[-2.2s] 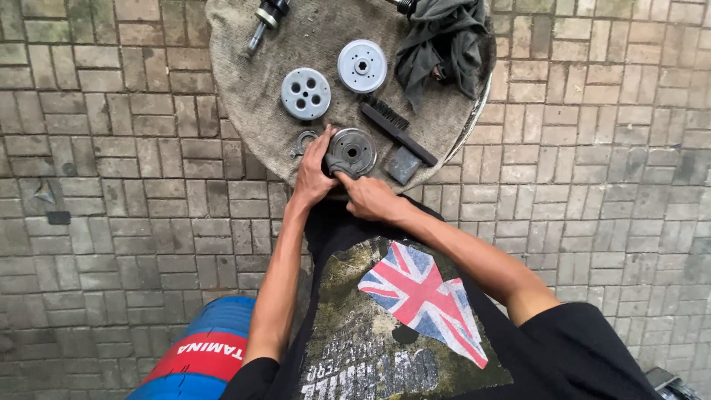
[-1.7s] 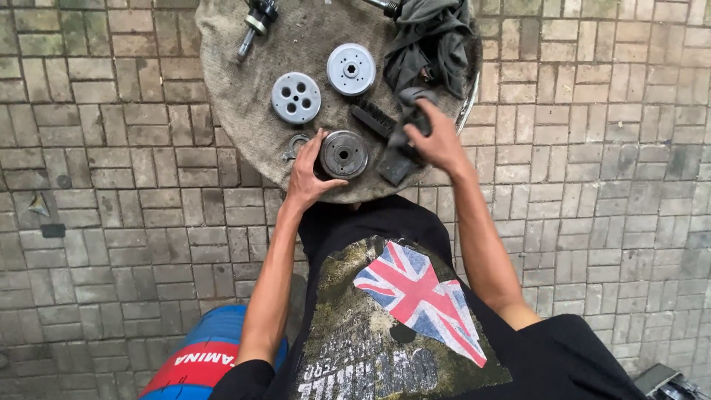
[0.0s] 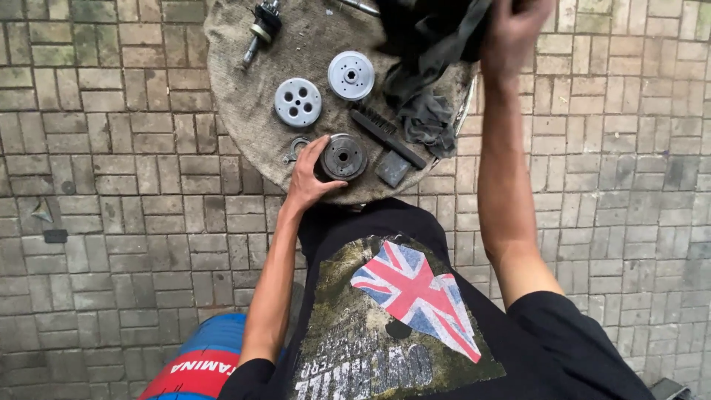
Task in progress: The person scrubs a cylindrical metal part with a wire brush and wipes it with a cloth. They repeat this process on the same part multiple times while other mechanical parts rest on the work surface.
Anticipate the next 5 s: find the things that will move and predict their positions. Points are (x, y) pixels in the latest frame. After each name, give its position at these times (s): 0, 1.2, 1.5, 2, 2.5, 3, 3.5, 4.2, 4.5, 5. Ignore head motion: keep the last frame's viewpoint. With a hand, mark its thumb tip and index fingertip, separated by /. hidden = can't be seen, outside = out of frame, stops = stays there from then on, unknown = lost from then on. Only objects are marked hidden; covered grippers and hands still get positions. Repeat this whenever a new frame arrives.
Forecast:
large dark green cloth: (431, 33) (399, 92) (400, 90) (399, 88) (398, 87) (397, 87) (398, 88) (389, 91) stops
left hand: (348, 184)/(327, 136) (351, 187)/(330, 137) (350, 186)/(330, 137) (350, 185)/(329, 137) (350, 186)/(327, 135) (348, 187)/(319, 129) (349, 186)/(306, 127) (351, 188)/(292, 133) (349, 187)/(295, 131) (344, 185)/(300, 130)
right hand: outside (374, 153)/(360, 144) (382, 155)/(369, 151) (369, 146)/(354, 139) (359, 143)/(344, 135) (350, 148)/(335, 140) (348, 141)/(341, 137) (330, 154)/(322, 155) (322, 169)/(326, 161) (340, 183)/(340, 178)

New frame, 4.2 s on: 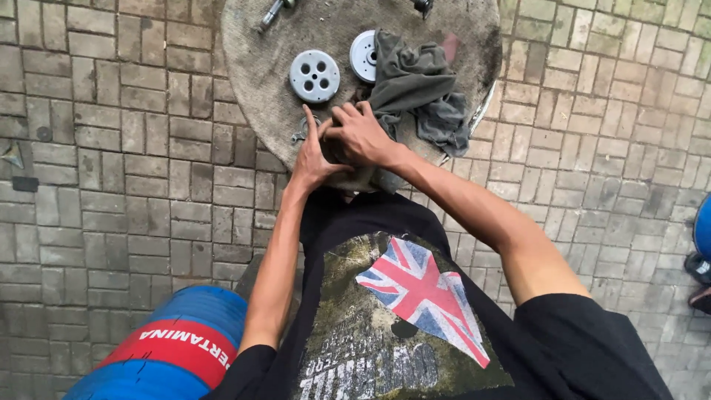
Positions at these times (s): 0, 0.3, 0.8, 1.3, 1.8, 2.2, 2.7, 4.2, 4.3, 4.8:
dark cylindrical metal part: (343, 146) (344, 144) (352, 140) stops
large dark green cloth: (409, 78) (410, 79) (407, 83) (422, 84) (413, 95) (413, 93) (416, 96) (414, 94) stops
left hand: (357, 173)/(303, 106) (355, 171)/(307, 106) (351, 169)/(312, 105) (350, 170)/(312, 104) (347, 163)/(314, 103) (346, 163)/(314, 103) (351, 169)/(315, 105) stops
right hand: (340, 135)/(331, 135) (330, 149)/(334, 142) (347, 166)/(347, 161) (403, 148)/(395, 137) (359, 188)/(349, 168) (355, 194)/(346, 168) (375, 183)/(377, 170) (381, 174)/(377, 162) (382, 170)/(378, 158) (376, 157)/(375, 133)

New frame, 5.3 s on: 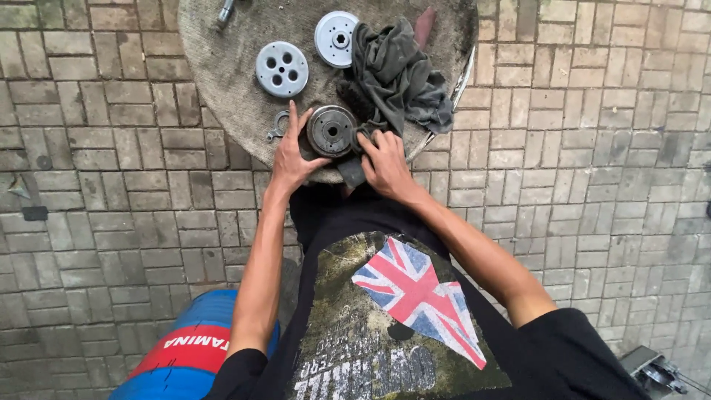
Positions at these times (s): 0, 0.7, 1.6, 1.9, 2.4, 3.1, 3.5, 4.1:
large dark green cloth: (387, 71) (384, 69) (390, 64) (411, 22) outside (377, 5) stops
reddish-brown sandpaper: (423, 27) (423, 27) (423, 27) (426, 25) (431, 22) (437, 18) (444, 26) (371, 137)
left hand: (334, 162)/(291, 102) (333, 159)/(289, 99) (336, 161)/(291, 102) (334, 160)/(290, 101) (336, 158)/(292, 102) (336, 160)/(295, 103) (333, 160)/(297, 102) (325, 160)/(312, 107)
right hand: (363, 158)/(357, 136) (349, 136)/(342, 111) (372, 131)/(362, 125) outside (389, 17)/(379, 1) (430, 33)/outside (449, 28)/(455, 23) (379, 141)/(384, 126)

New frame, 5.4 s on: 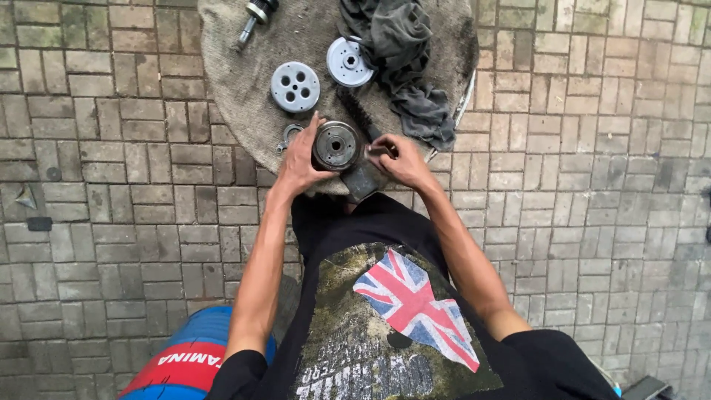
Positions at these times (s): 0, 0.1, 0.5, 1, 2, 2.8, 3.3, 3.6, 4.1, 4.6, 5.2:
black wire brush: (362, 120) (362, 120) (362, 120) (362, 120) (362, 120) (369, 120) (441, 87) (426, 87) stops
reddish-brown sandpaper: (380, 150) (380, 150) (374, 150) (369, 146) (367, 145) (395, 144) (447, 135) (433, 121) (380, 146) (378, 151) (374, 147)
right hand: (383, 159)/(374, 145) (378, 156)/(371, 148) (364, 156)/(363, 151) (360, 153)/(363, 147) (358, 148)/(364, 141) (383, 152)/(388, 134) (440, 113)/(441, 111) (417, 116)/(423, 110) (375, 149)/(377, 147) (369, 155)/(368, 150) (364, 156)/(366, 149)

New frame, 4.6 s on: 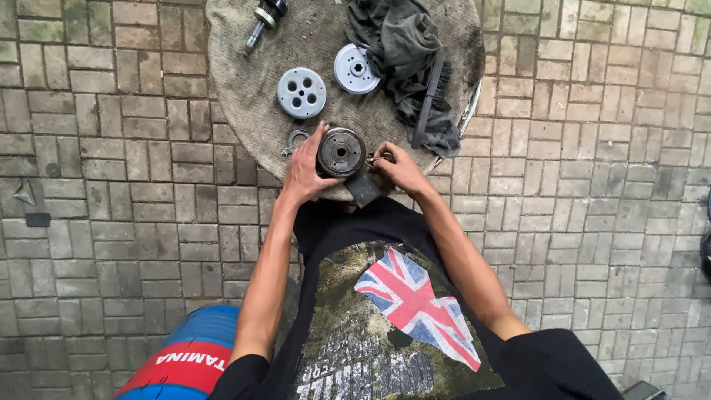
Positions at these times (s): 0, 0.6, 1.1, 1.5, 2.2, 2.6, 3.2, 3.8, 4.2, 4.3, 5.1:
right hand: (374, 162)/(372, 157) (368, 164)/(371, 157) (363, 153)/(368, 148) (364, 151)/(369, 146) (363, 150)/(369, 146) (363, 151)/(369, 148) (365, 155)/(369, 152) (363, 150)/(369, 147) stops

